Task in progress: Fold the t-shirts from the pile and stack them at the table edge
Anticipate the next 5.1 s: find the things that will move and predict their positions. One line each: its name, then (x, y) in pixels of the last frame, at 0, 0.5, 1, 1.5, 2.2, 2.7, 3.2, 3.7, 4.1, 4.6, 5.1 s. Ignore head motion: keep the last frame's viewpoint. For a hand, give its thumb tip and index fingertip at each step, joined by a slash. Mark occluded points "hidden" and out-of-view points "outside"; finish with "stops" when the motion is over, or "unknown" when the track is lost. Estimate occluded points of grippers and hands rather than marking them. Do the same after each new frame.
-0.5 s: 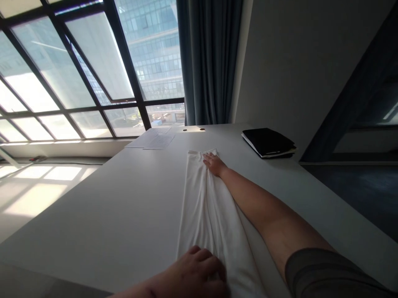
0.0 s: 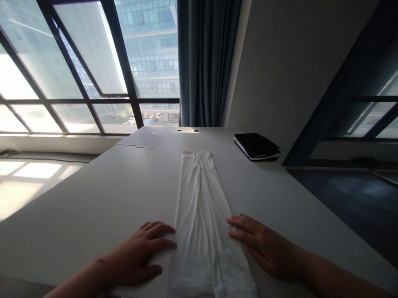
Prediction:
white t-shirt: (203, 211) (205, 213) (205, 216) (210, 216) (207, 203) (207, 204) (205, 208) (205, 206) (208, 207) stops
left hand: (159, 272)/(177, 249) (174, 264)/(186, 256) outside/(190, 286) (181, 256)/(191, 257) (183, 202)/(182, 202) (193, 206)/(199, 196) (190, 158)/(191, 156) (189, 150)/(187, 149) (186, 187)/(189, 184) (191, 184)/(193, 185) (195, 182)/(196, 184)
right hand: (247, 248)/(227, 236) (256, 285)/(234, 274) (254, 287)/(236, 286) (252, 262)/(257, 270) (229, 202)/(224, 197) (222, 208)/(215, 203) (211, 159)/(210, 157) (215, 153)/(214, 150) (225, 185)/(218, 181) (224, 183)/(220, 184) (222, 187)/(222, 191)

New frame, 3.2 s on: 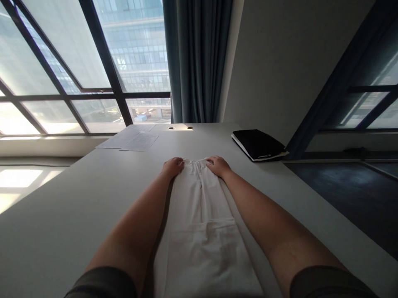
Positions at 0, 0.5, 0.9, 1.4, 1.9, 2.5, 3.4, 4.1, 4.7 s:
white t-shirt: (202, 222) (203, 222) (206, 231) (206, 231) (206, 234) (203, 229) (203, 236) (209, 259) (211, 245)
left hand: (183, 163)/(184, 161) (180, 154)/(178, 153) (176, 208)/(181, 203) (183, 202)/(186, 203) (187, 203)/(189, 203) (179, 189)/(181, 178) outside/(188, 279) (175, 297)/outside (178, 219)/(178, 218)
right hand: (207, 164)/(206, 161) (212, 158)/(211, 154) (227, 202)/(218, 197) (226, 199)/(220, 201) (223, 207)/(224, 210) (212, 196)/(208, 181) outside/(223, 271) unknown

